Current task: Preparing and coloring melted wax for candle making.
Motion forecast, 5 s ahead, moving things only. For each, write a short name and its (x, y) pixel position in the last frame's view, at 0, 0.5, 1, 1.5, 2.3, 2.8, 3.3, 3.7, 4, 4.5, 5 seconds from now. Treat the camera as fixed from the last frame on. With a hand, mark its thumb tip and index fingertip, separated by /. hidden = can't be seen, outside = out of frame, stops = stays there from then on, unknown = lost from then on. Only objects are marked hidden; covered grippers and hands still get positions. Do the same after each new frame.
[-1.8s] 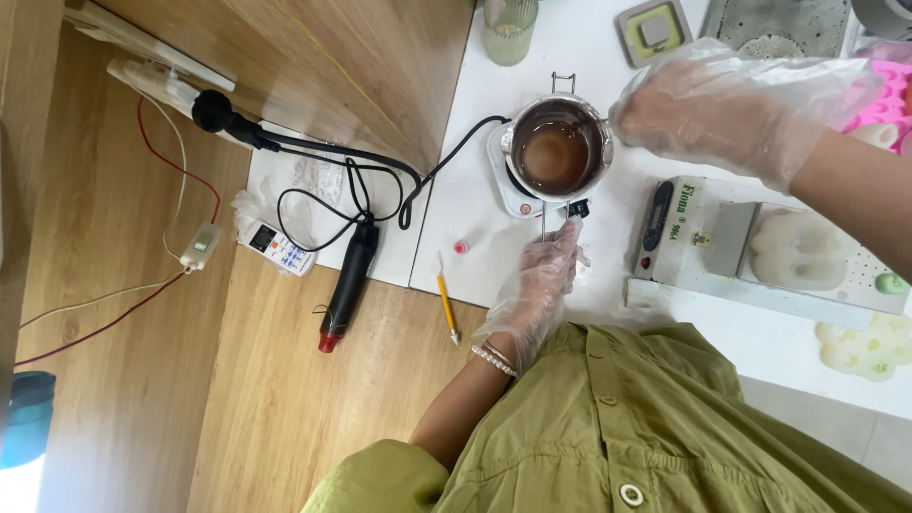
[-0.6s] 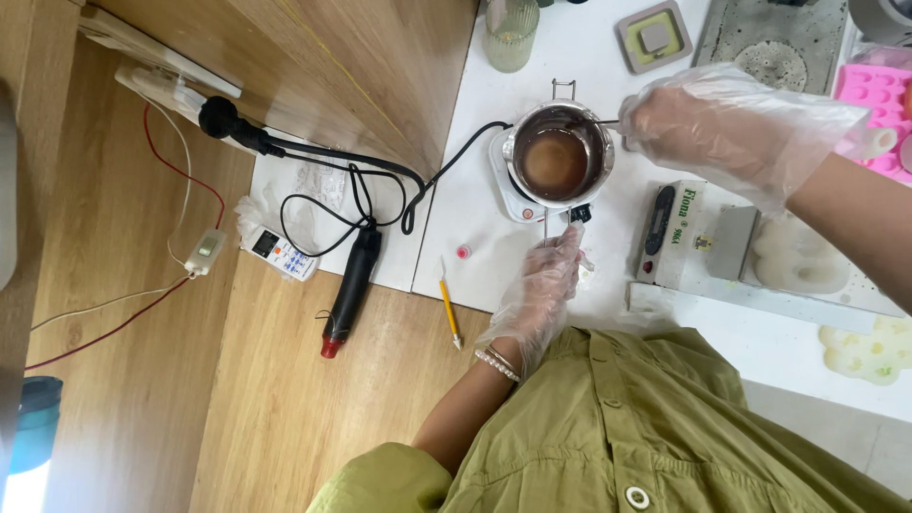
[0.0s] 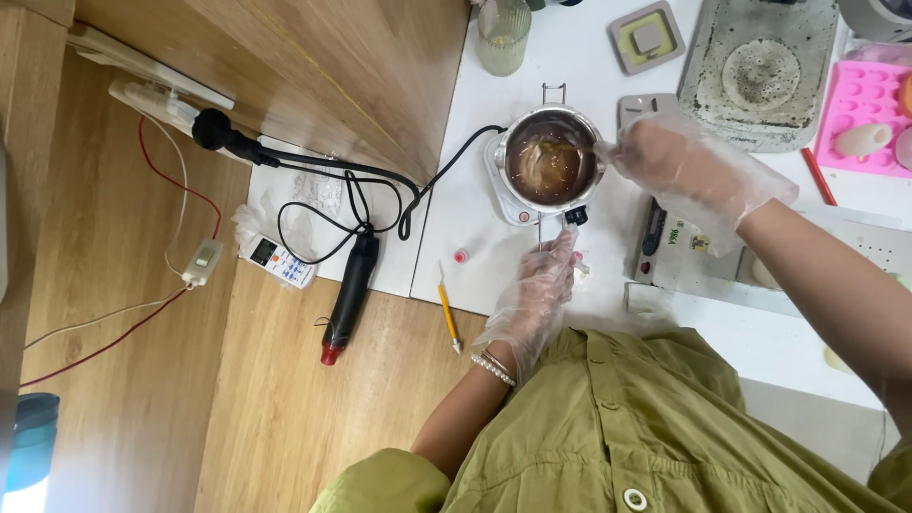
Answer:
thin metal stirring spoon: (593, 148) (579, 151) (587, 170) (592, 176) (600, 170) (594, 172) (581, 158) (591, 189) (573, 197) (578, 199) (591, 188)
right hand: (601, 156)/(634, 179) (584, 158)/(620, 177) (592, 161)/(647, 182) (594, 167)/(636, 181) (593, 173)/(630, 183) (603, 183)/(628, 198) (585, 172)/(618, 210) (588, 198)/(612, 230) (592, 197)/(610, 226) (578, 177)/(598, 211) (599, 190)/(611, 216)

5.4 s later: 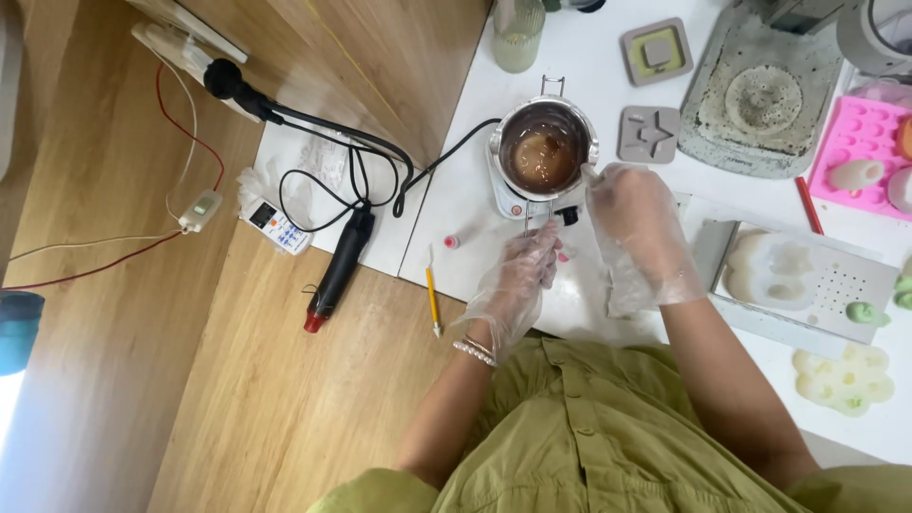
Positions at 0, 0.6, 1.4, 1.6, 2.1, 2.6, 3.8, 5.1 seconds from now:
steel melting pot with wire handle: (543, 148) (537, 155) (541, 155) (552, 152) (554, 152) (561, 148) stops
thin metal stirring spoon: (581, 165) (577, 170) (563, 186) (583, 181) (586, 174) (586, 160) (612, 158) (605, 150)
left hand: (556, 225)/(557, 251) (551, 226)/(553, 249) (556, 229)/(558, 252) (566, 227)/(566, 252) (564, 225)/(564, 248) (567, 233)/(568, 243) (564, 238)/(565, 250) (567, 243)/(567, 255)
right hand: (594, 175)/(602, 189) (600, 169)/(601, 188) (573, 182)/(578, 226) (587, 177)/(588, 222) (591, 175)/(597, 223) (587, 170)/(599, 228) (622, 163)/(632, 190) (617, 150)/(615, 177)

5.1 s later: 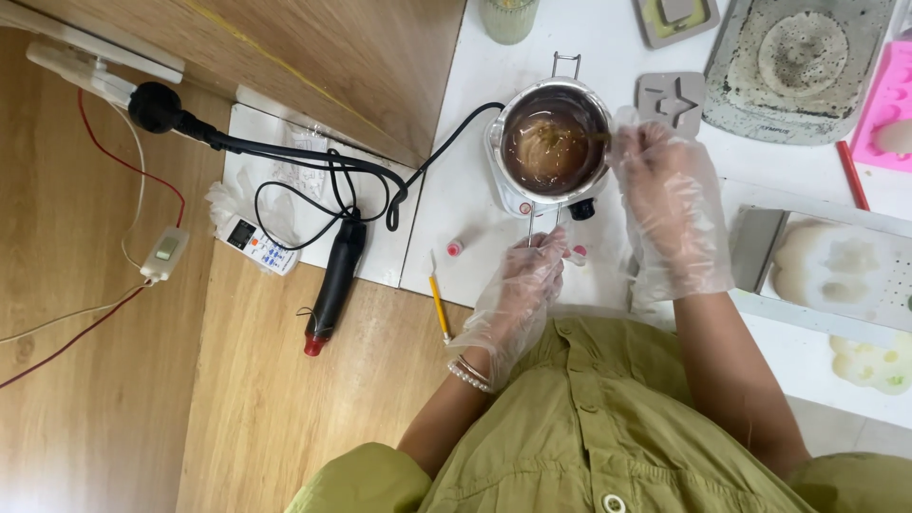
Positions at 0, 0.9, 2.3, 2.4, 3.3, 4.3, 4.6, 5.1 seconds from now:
thin metal stirring spoon: (601, 137) (602, 154) (600, 180) (574, 170) (585, 161) (613, 155) (611, 156) (593, 161)
left hand: (563, 239)/(565, 251) (563, 235)/(565, 249) (561, 233)/(559, 251) (561, 235)/(560, 250) (560, 232)/(558, 251) (563, 258)/(562, 252) (539, 261)/(557, 246) (556, 253)/(566, 243)
right hand: (615, 136)/(615, 167) (620, 171)/(626, 197) (591, 179)/(619, 224) (580, 181)/(596, 210) (595, 197)/(597, 194) (635, 193)/(646, 203) (631, 188)/(645, 204) (618, 177)/(642, 189)

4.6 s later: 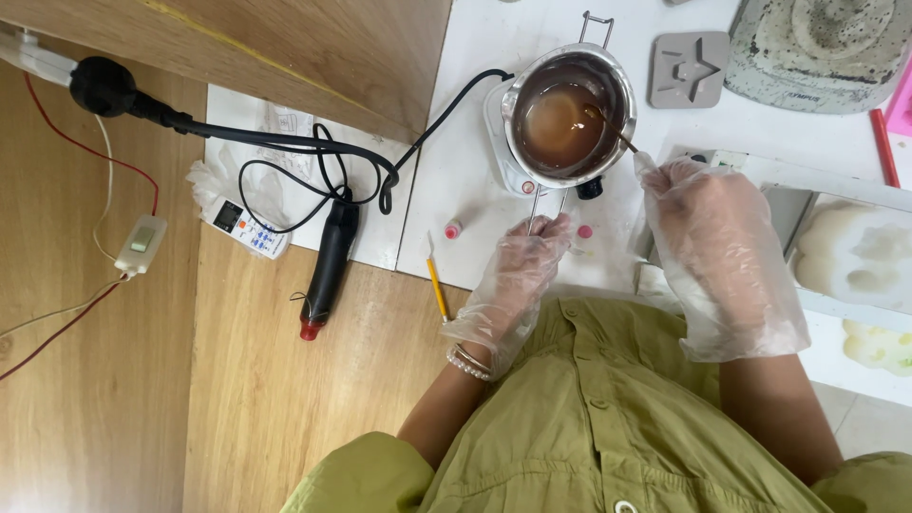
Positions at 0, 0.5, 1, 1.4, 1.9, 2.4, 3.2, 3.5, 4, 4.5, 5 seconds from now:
thin metal stirring spoon: (624, 140) (604, 143) (614, 154) (586, 128) (619, 135) (645, 92) (641, 115) (635, 127) (630, 156) (635, 139) (598, 180)
left hand: (542, 245)/(561, 229) (560, 238)/(571, 228) (561, 233)/(555, 232) (563, 237)/(562, 234) (563, 240)/(561, 234) (572, 231)/(565, 232) (569, 237)/(564, 237) stops
right hand: (646, 176)/(661, 192) (632, 162)/(656, 175) (629, 153)/(658, 190) (600, 143)/(634, 186) (653, 155)/(649, 169) (688, 108)/(698, 114) (728, 152)/(729, 150) (685, 169)/(720, 179) (655, 194)/(688, 213) (710, 204)/(683, 191) (625, 195)/(654, 212)

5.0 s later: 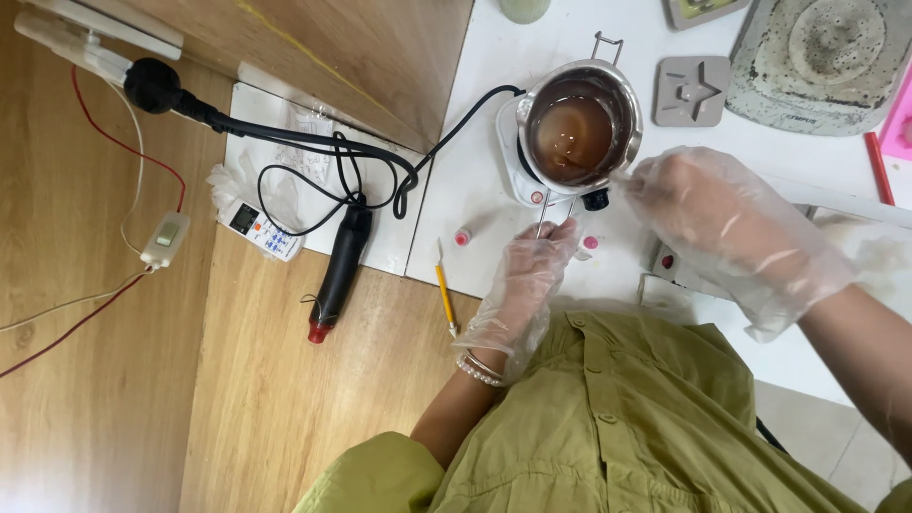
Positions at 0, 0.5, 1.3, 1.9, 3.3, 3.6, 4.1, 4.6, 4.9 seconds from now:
thin metal stirring spoon: (610, 175) (633, 153) (557, 142) (563, 173) (561, 152) (560, 147) (557, 158) (555, 154) (549, 172)
left hand: (575, 233)/(569, 235) (567, 225)/(565, 233) (575, 219)/(568, 241) (564, 245)/(552, 223) (561, 238)/(559, 214) (566, 235)/(565, 216) (563, 235)/(562, 222) (559, 241)/(558, 227) (557, 225)/(561, 209)
right hand: (637, 189)/(665, 207) (629, 149)/(657, 200) (592, 172)/(593, 170) (595, 204)/(577, 165) (595, 191)/(577, 154) (601, 181)/(581, 145) (589, 185)/(580, 156) (581, 191)/(575, 149) (565, 214)/(563, 178)

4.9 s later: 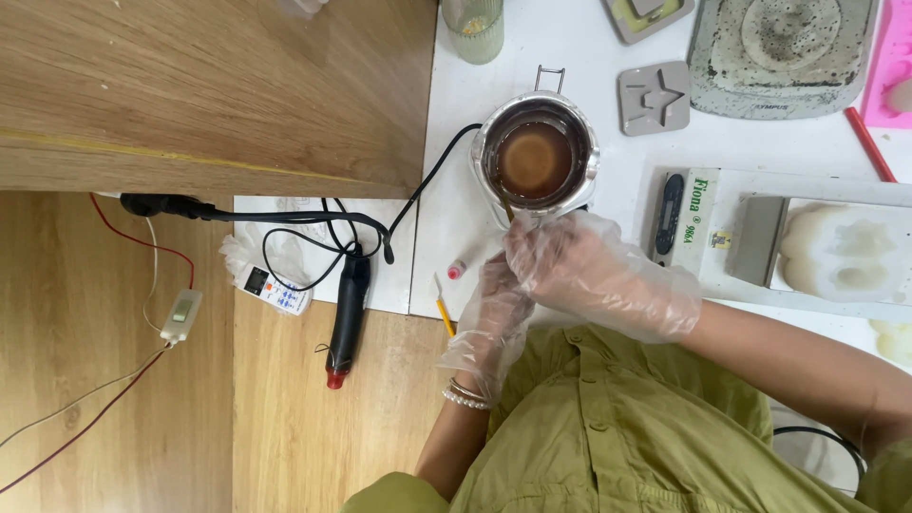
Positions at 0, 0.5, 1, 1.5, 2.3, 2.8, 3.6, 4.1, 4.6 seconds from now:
thin metal stirring spoon: (507, 209) (511, 194) (522, 198) (532, 218) (566, 204) (534, 209) (524, 211) (515, 198) (515, 212)
left hand: (532, 253)/(537, 235) (543, 257)/(543, 240) (532, 245)/(533, 267) (524, 252)/(526, 270) (535, 244)/(537, 263) (527, 251)/(529, 259) (520, 252)/(522, 273) (518, 254)/(516, 278) (515, 256)/(520, 271)
right hand: (530, 247)/(519, 215) (550, 231)/(526, 199) (550, 217)/(541, 201) (544, 241)/(547, 231) (620, 191)/(584, 174) (577, 241)/(571, 214) (555, 234)/(556, 237) (554, 244)/(545, 215) (539, 241)/(536, 197)

